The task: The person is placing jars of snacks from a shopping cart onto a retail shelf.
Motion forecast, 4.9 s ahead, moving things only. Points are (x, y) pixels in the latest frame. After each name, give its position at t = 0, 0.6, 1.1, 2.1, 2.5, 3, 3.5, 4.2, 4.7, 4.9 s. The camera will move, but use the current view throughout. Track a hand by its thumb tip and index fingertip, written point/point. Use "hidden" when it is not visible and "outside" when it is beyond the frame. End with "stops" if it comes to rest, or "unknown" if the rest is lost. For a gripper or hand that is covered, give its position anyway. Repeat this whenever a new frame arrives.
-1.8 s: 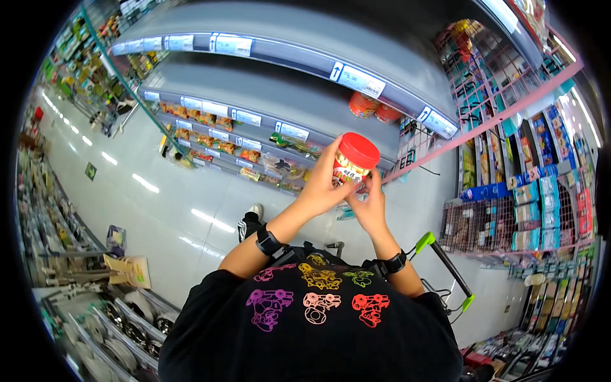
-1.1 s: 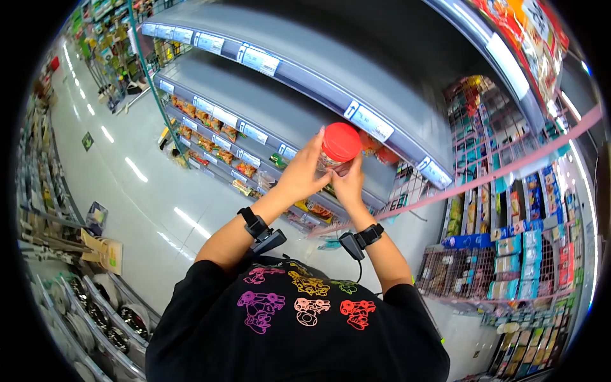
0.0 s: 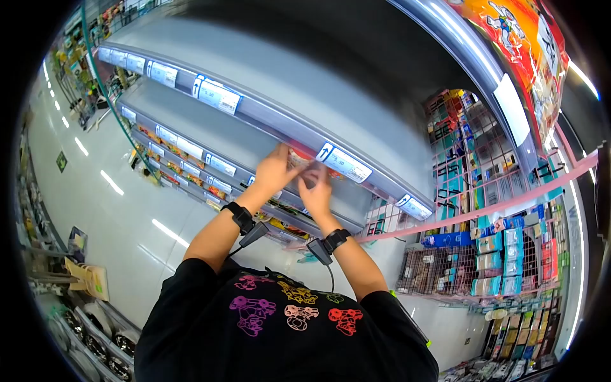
red-lidded clear jar of snack balls: (302, 160) hidden hidden hidden hidden hidden (303, 146) stops
red-lidded clear jar of snack balls: hidden hidden hidden (380, 365) (375, 365) (388, 375) (432, 335) (422, 302) (402, 294) (397, 285)
left hand: (303, 167)/(289, 145) (301, 148)/(297, 141) (296, 153)/(295, 151) (369, 342)/(381, 343) (364, 359)/(372, 351) (368, 365)/(387, 356) (389, 324)/(432, 309) (401, 301)/(436, 262) (391, 315)/(422, 268) (401, 299)/(418, 257)
right hand: (300, 177)/(321, 158) (294, 178)/(309, 158) (298, 175)/(307, 164) (362, 358)/(373, 362) (363, 362)/(374, 373) (375, 372)/(387, 381) (408, 338)/(439, 342) (423, 307)/(441, 297) (409, 294)/(399, 276) (402, 287)/(387, 270)

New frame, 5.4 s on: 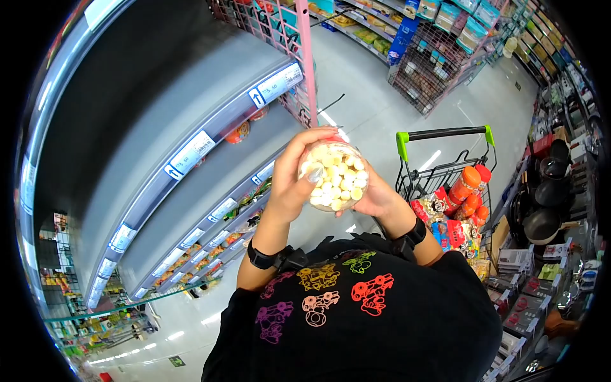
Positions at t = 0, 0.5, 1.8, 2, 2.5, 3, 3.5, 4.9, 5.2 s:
red-lidded clear jar of snack balls: (200, 161) (200, 161) (200, 161) (200, 161) (208, 167) (216, 173) (226, 180) (292, 200) (305, 191)
red-lidded clear jar of snack balls: (333, 173) (319, 172) (321, 168) (297, 169) (230, 198) (193, 229) (197, 218) (245, 197) (256, 192)
left hand: (314, 176)/(329, 133) (306, 173)/(321, 131) (334, 193)/(302, 148) (319, 194)/(286, 158) (239, 206)/(226, 187) (194, 238)/(196, 223) (191, 232)/(202, 214) (222, 198)/(247, 191) (241, 194)/(261, 188)
right hand: (358, 149)/(321, 154) (341, 153)/(309, 153) (325, 176)/(338, 134) (298, 180)/(307, 139) (244, 190)/(233, 161) (189, 161)/(189, 154) (213, 168)/(215, 145) (293, 172)/(273, 185) (308, 172)/(295, 174)

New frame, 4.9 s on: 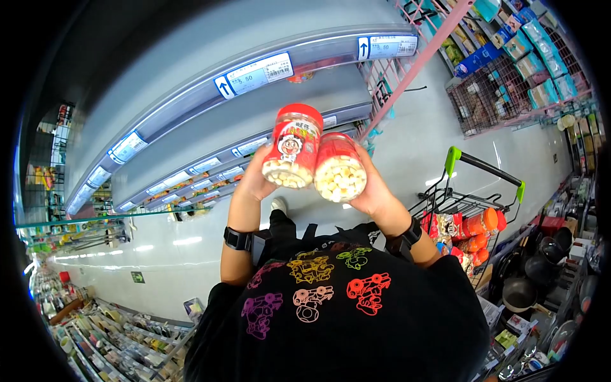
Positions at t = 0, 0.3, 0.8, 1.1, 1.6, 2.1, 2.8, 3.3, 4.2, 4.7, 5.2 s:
red-lidded clear jar of snack balls: (339, 168) (352, 164) (400, 151) (424, 158) (431, 162) (429, 166) (432, 172) (434, 174) (439, 165) (438, 165) (424, 162)
red-lidded clear jar of snack balls: (293, 146) (310, 147) (347, 141) (369, 140) (380, 142) (379, 149) (386, 159) (389, 162) (398, 155) (393, 154) (376, 150)
left hand: (264, 136)/(292, 140) (290, 141)/(311, 143) (324, 147)/(352, 141) (347, 142)/(373, 138) (361, 119)/(389, 138) (361, 123)/(390, 145) (373, 131)/(402, 159) (377, 136)/(404, 163) (385, 156)/(404, 154) (389, 159)/(382, 116) (367, 122)/(389, 128)
right hand: (357, 141)/(328, 145) (371, 148)/(354, 144) (410, 158)/(422, 127) (440, 171)/(448, 133) (450, 163)/(446, 146) (454, 158)/(440, 151) (456, 160)/(446, 158) (457, 160)/(445, 162) (457, 172)/(439, 156) (460, 174)/(440, 154) (445, 162)/(426, 149)

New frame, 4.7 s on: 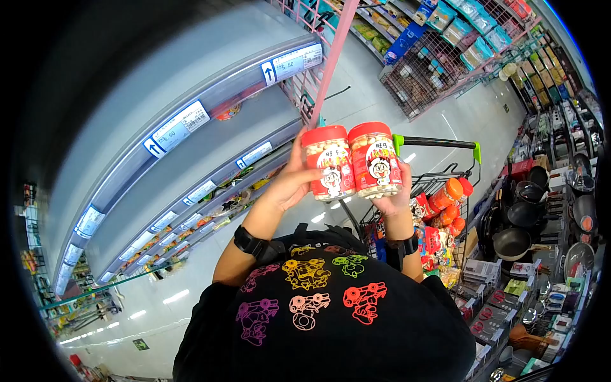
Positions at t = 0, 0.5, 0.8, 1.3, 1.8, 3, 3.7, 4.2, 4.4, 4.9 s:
red-lidded clear jar of snack balls: (374, 160) (358, 162) (357, 168) (353, 169) (350, 172) (345, 181) (344, 190) (352, 176) (352, 175) (339, 175)
red-lidded clear jar of snack balls: (328, 163) (311, 164) (312, 166) (307, 169) (304, 166) (302, 174) (304, 178) (310, 169) (307, 167) (283, 179)
left hand: (324, 170)/(309, 130) (296, 140)/(318, 139) (294, 149)/(316, 143) (283, 147)/(311, 144) (281, 152)/(301, 141) (288, 161)/(302, 151) (289, 164)/(307, 155) (285, 149)/(312, 147) (283, 150)/(305, 151) (255, 166)/(278, 153)
right hand: (402, 160)/(376, 148) (381, 154)/(360, 148) (377, 154)/(353, 150) (371, 155)/(347, 152) (367, 154)/(343, 152) (361, 159)/(334, 163) (356, 168)/(334, 171) (367, 174)/(367, 151) (369, 176)/(363, 152) (368, 174)/(334, 164)

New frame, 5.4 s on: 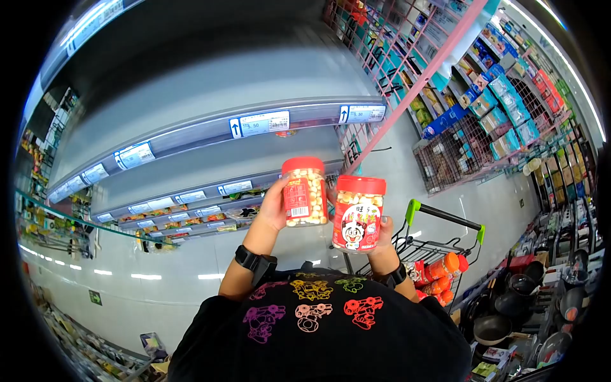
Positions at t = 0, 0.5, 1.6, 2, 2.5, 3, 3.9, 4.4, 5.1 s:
red-lidded clear jar of snack balls: (358, 214) (329, 214) (272, 156) (264, 147) (265, 149) (260, 147) (249, 156) (247, 155) (243, 154)
red-lidded clear jar of snack balls: (305, 192) (287, 191) (239, 142) (238, 143) (236, 143) (235, 144) hidden hidden hidden
left hand: (287, 175)/(307, 172) (289, 188)/(282, 168) (250, 141)/(231, 138) (240, 132)/(235, 126) (245, 135)/(241, 132) (241, 143)/(228, 130) (252, 174)/(236, 146) (253, 166)/(228, 146) (248, 165)/(223, 145)
right hand: (382, 220)/(350, 201) (345, 225)/(325, 192) (272, 171)/(277, 127) (259, 159)/(270, 133) (259, 162)/(271, 133) (255, 161)/(277, 123) (254, 166)/(259, 139) stops

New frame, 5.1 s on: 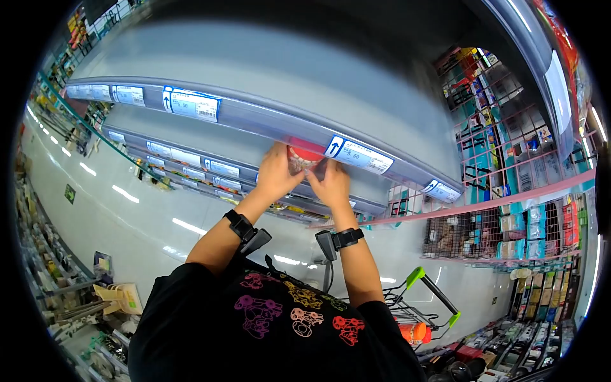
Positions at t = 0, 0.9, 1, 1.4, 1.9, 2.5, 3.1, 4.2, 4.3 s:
red-lidded clear jar of snack balls: (304, 158) (302, 154) (301, 154) (299, 154) (296, 153) (298, 154) (298, 153) (331, 160) (331, 160)
left hand: (303, 171)/(289, 138) (303, 164)/(285, 134) (303, 164)/(287, 135) (302, 165)/(284, 136) (295, 163)/(282, 136) (297, 165)/(290, 142) (299, 167)/(289, 136) (366, 255)/(383, 240) (374, 269)/(391, 255)
right hand: (307, 171)/(323, 153) (307, 171)/(324, 150) (308, 172)/(325, 150) (312, 173)/(321, 154) (311, 174)/(315, 156) (309, 171)/(316, 154) (309, 171)/(313, 153) (364, 277)/(372, 270) (369, 290)/(380, 283)

